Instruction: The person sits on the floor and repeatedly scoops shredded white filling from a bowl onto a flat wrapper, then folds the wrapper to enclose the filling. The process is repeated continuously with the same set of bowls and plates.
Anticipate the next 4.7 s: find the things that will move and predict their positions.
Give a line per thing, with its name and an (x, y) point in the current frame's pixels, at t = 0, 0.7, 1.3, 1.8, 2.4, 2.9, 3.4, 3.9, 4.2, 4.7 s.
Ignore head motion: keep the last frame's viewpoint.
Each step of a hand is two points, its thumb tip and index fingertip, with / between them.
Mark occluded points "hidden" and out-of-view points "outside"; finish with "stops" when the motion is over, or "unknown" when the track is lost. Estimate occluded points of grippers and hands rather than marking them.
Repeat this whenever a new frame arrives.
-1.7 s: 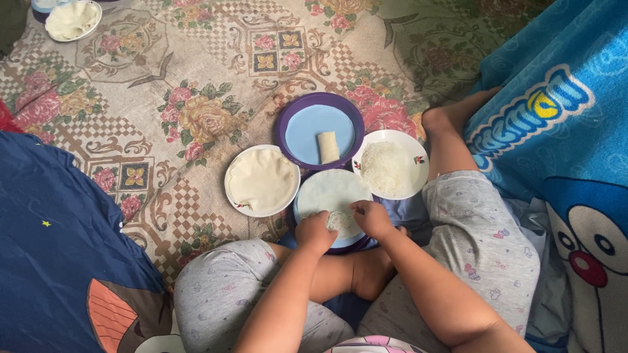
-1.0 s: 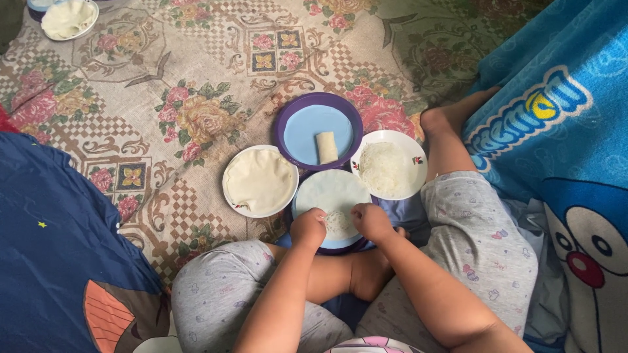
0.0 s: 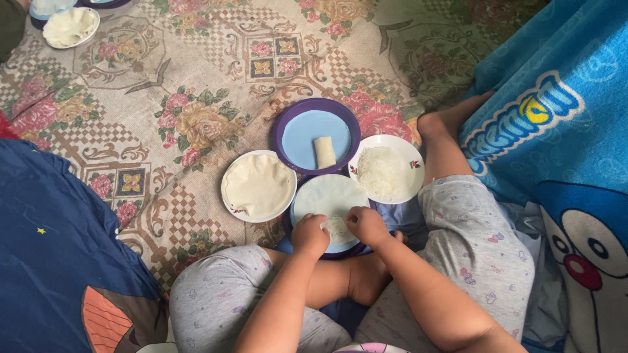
small heap of shredded white filling: (339, 229) (333, 221) (329, 214) (333, 222) (338, 232) (337, 232) (338, 229) hidden hidden hidden
left hand: (323, 227)/(322, 218) (368, 183)/(368, 178) (378, 179)/(378, 165) (398, 172)/(395, 160) (323, 223)/(328, 220) (327, 227)/(329, 225) (328, 221)/(326, 218) (349, 207)/(348, 201) (365, 190)/(364, 184) (372, 191)/(376, 190)
right hand: (349, 223)/(347, 220) (391, 184)/(391, 181) (392, 168)/(391, 164) (403, 151)/(407, 147) (346, 221)/(345, 219) (346, 223)/(343, 219) (341, 217)/(344, 215) (357, 205)/(356, 199) (396, 183)/(397, 181) (388, 182)/(387, 179)

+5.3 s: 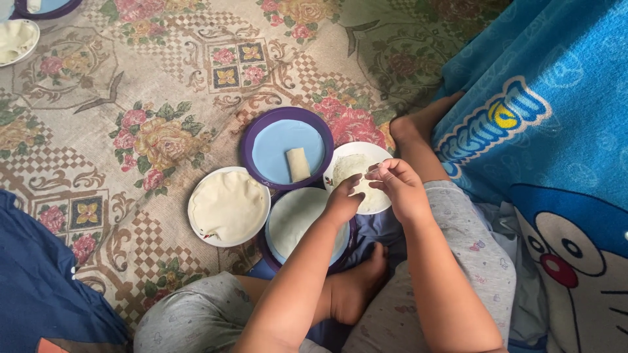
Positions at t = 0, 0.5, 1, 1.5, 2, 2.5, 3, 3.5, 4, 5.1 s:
small heap of shredded white filling: hidden (316, 261) (316, 261) (316, 261) (316, 261) (312, 251) (315, 249) (312, 250) (312, 254) (309, 249)
pinch of white shreds: (365, 176) (330, 220) (311, 237) (309, 239) (314, 241) hidden hidden hidden hidden hidden
left hand: (364, 195)/(360, 176) (329, 226)/(329, 220) (309, 252)/(310, 234) (309, 246)/(308, 241) (311, 246)/(311, 239) (297, 247)/(296, 234) (303, 252)/(301, 237) (296, 243)/(297, 234) (304, 241)/(304, 241) (349, 213)/(341, 200)
right hand: (381, 168)/(380, 167) (333, 216)/(330, 211) (316, 241)/(310, 236) (319, 243)/(309, 230) (310, 248)/(310, 244) (328, 243)/(326, 236) (327, 236)/(320, 233) (332, 234)/(331, 236) (328, 236)/(319, 230) (359, 194)/(361, 185)

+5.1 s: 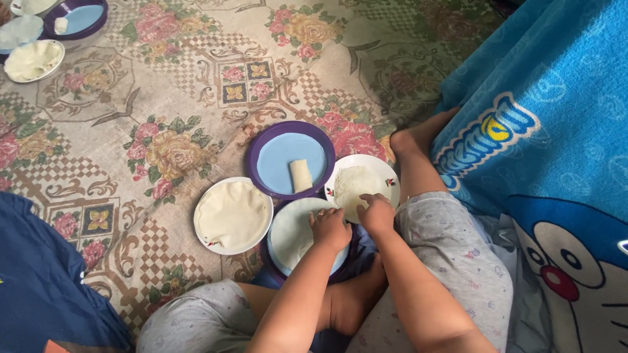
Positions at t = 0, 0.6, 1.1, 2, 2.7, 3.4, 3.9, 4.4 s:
small heap of shredded white filling: (300, 254) (300, 254) (300, 254) (300, 254) (300, 254) (303, 266) stops
pinch of white shreds: hidden (360, 193) (366, 186) (316, 245) (317, 252) hidden hidden hidden
left hand: (349, 224)/(342, 211) (359, 208)/(351, 193) (376, 203)/(365, 185) (318, 246)/(318, 242) (313, 252)/(314, 245) (292, 261)/(292, 253) (300, 265)/(301, 253) (299, 260)/(300, 250)
right hand: (360, 205)/(362, 197) (362, 190)/(362, 188) (367, 179)/(370, 173) (321, 246)/(316, 245) (323, 255)/(317, 246) (324, 264)/(330, 263) (324, 260)/(322, 249) (324, 257)/(320, 247)

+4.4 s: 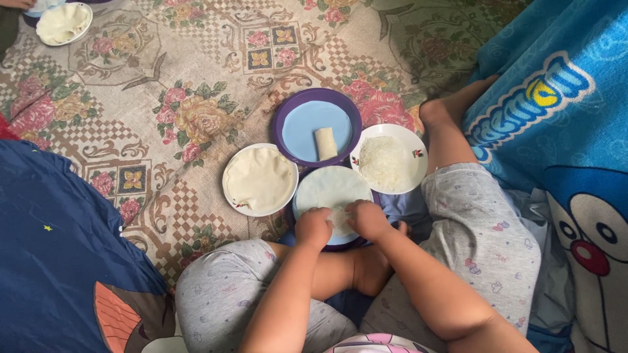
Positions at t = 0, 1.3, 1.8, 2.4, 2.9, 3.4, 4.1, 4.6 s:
small heap of shredded white filling: (341, 219) (348, 219) (360, 184) (360, 184) (360, 184) (343, 217) stops
left hand: (328, 220)/(328, 212) (334, 211)/(333, 214) (374, 186)/(370, 179) (380, 174)/(373, 161) (370, 183)/(368, 179) (324, 218)/(325, 216) (322, 220)/(323, 213) (320, 213)/(323, 209)
right hand: (350, 220)/(347, 210) (345, 217)/(343, 216) (389, 173)/(389, 165) (389, 154)/(390, 153) (374, 178)/(369, 177) (353, 211)/(351, 209) (356, 209)/(349, 203) (352, 215)/(348, 211)

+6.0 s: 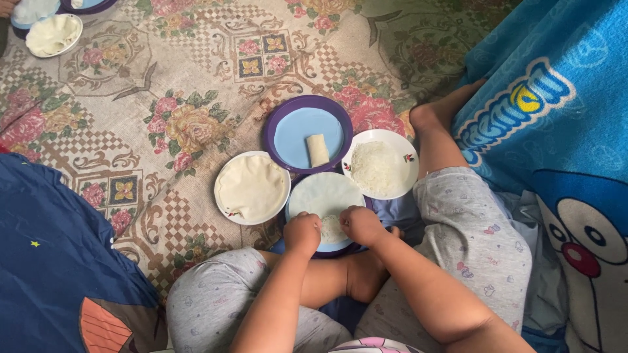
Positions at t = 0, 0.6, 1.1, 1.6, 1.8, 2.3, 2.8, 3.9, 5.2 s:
pinch of white shreds: hidden hidden hidden hidden hidden hidden hidden (377, 169) (335, 220)
left hand: (315, 227)/(319, 230) (308, 238)/(308, 241) (310, 232)/(311, 230) (307, 236)/(306, 226) (307, 236)/(306, 226) (314, 230)/(319, 227) (320, 224)/(321, 218) (367, 183)/(365, 169) (337, 223)/(335, 213)
right hand: (343, 227)/(343, 223) (332, 238)/(339, 240) (350, 212)/(345, 210) (349, 222)/(347, 216) (347, 220)/(347, 218) (348, 219)/(343, 218) (339, 222)/(334, 217) (381, 166)/(380, 166) (335, 221)/(334, 219)

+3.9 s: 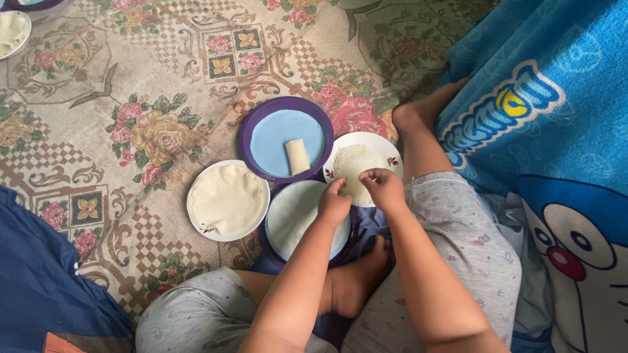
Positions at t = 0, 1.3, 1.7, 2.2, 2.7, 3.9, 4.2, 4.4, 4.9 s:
small heap of shredded white filling: (299, 233) (299, 233) (299, 233) (299, 233) (299, 233) (314, 246) stops
pinch of white shreds: (358, 180) (313, 242) (311, 239) (308, 241) (305, 241) hidden hidden hidden hidden
left hand: (347, 197)/(345, 180) (316, 245)/(314, 234) (308, 241)/(309, 239) (304, 241)/(305, 239) (303, 244)/(304, 242) (296, 243)/(297, 232) (291, 249)/(295, 241) (292, 249)/(296, 245) (279, 253)/(283, 239)
right hand: (362, 177)/(362, 177) (313, 244)/(313, 241) (316, 243)/(313, 236) (318, 241)/(315, 237) (309, 248)/(307, 244) (329, 232)/(324, 230) (328, 246)/(328, 244) (329, 235)/(327, 235) (327, 244)/(324, 238)

